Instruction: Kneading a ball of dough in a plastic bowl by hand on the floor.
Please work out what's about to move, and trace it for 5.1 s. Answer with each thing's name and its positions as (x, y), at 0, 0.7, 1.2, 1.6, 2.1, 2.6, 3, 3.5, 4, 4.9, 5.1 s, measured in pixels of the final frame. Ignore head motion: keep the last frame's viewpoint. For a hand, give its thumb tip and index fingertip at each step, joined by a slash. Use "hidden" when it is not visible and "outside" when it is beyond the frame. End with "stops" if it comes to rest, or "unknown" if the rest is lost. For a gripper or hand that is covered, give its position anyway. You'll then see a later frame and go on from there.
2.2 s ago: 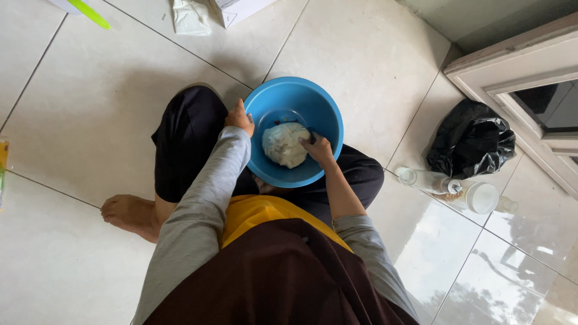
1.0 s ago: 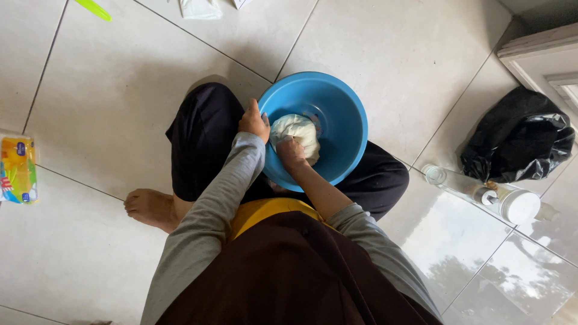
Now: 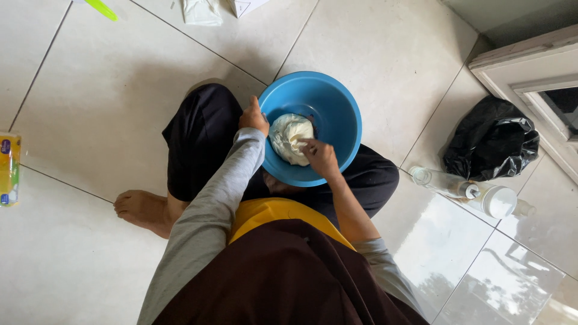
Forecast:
ball of white dough: (292, 139) (292, 144) (296, 145) (297, 143) (298, 134) (290, 141) (301, 141) (306, 147) (306, 141) (298, 156) (303, 154)
right hand: (300, 146)/(299, 142) (278, 145)/(285, 142) (302, 169)/(306, 164) (304, 159)/(303, 161) (299, 146)/(304, 142) (280, 119)/(281, 110) (272, 137)/(276, 137) (296, 157)/(306, 160) (301, 148)/(326, 117) (305, 161)/(311, 154) (326, 161)/(329, 147)

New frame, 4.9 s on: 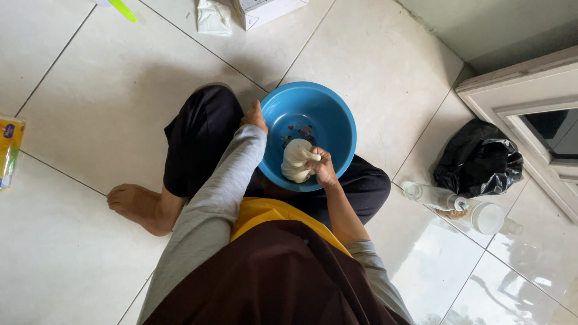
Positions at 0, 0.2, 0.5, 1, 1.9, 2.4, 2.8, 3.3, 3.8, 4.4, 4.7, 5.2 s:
ball of white dough: (299, 161) (304, 159) (310, 130) (302, 138) (291, 146) (289, 149) (289, 148) (293, 155) (303, 161) (302, 141) (300, 150) (296, 141)
right hand: (306, 166)/(312, 160) (326, 167)/(329, 153) (316, 143)/(328, 144) (297, 153)/(308, 150) (287, 145)/(292, 129) (275, 160)/(283, 137) (273, 150)/(283, 128) (285, 159)/(292, 146) (316, 161)/(327, 157) (295, 152)/(301, 130) (294, 169)/(294, 143) (282, 155)/(288, 130)

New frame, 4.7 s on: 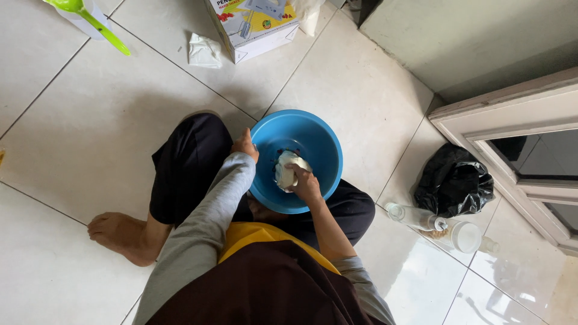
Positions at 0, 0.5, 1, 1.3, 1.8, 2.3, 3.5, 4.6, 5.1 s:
right hand: (286, 190)/(286, 165) (274, 178)/(280, 153) (280, 183)/(280, 166) (292, 158)/(292, 152) (272, 177)/(282, 151) (288, 187)/(294, 178) (279, 178)/(290, 181) (289, 187)/(287, 184) (285, 152)/(299, 142)

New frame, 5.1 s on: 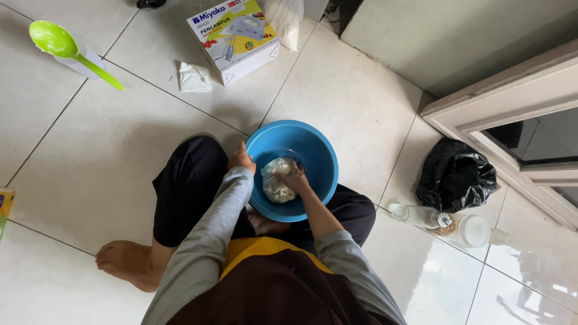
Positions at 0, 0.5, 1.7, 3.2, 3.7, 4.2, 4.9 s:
blue plastic bowl: (290, 171) (291, 171) (294, 172) (292, 163) (295, 138) stops
ball of white dough: (281, 180) (279, 188) (289, 173) (287, 166) (280, 140) (279, 132) (279, 129)
left hand: (249, 155)/(241, 144) (248, 157)/(242, 148) (253, 156)/(246, 151) (253, 144)/(243, 135) (261, 111)/(252, 101) (260, 109)/(252, 100) (255, 112)/(250, 104)
right hand: (275, 168)/(290, 157) (275, 192)/(289, 182) (298, 186)/(295, 183) (280, 160)/(290, 137) (271, 144)/(277, 130) (268, 136)/(269, 124) (277, 124)/(275, 111)

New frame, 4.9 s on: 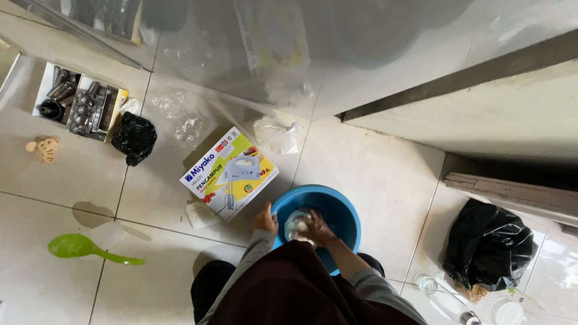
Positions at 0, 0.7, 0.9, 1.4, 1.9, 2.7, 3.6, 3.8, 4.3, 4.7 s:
blue plastic bowl: (315, 227) (315, 245) (319, 237) (314, 241) (312, 250) stops
ball of white dough: (301, 227) (300, 257) (306, 262) (319, 249) (306, 244) (312, 278) (308, 281) (318, 260) (301, 271) (321, 267)
left hand: (276, 212)/(270, 201) (278, 221)/(273, 207) (281, 225)/(273, 211) (275, 231)/(266, 217) (276, 235)/(264, 223) (281, 231)/(271, 219) (279, 233)/(269, 222) stops
right hand: (298, 228)/(295, 216) (297, 249)/(298, 239) (302, 262)/(304, 253) (310, 271)/(310, 261) (324, 226)/(324, 228) (311, 283)/(320, 260) (304, 290)/(312, 280) (316, 247)/(322, 238) (282, 283)/(281, 277) (324, 264)/(324, 256)

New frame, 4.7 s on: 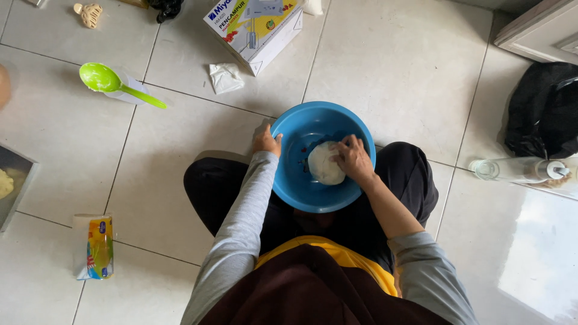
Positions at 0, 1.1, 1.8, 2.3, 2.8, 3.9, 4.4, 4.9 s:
ball of white dough: (327, 162) (320, 158) (318, 169) (311, 176) (318, 162) (317, 164) (312, 170) (315, 178)
right hand: (331, 160)/(331, 149) (315, 142)/(321, 132) (306, 177)/(318, 152) (307, 192)/(303, 176) (313, 149)/(317, 137) (313, 153)/(315, 143) (302, 174)/(309, 155) (319, 172)/(326, 162)

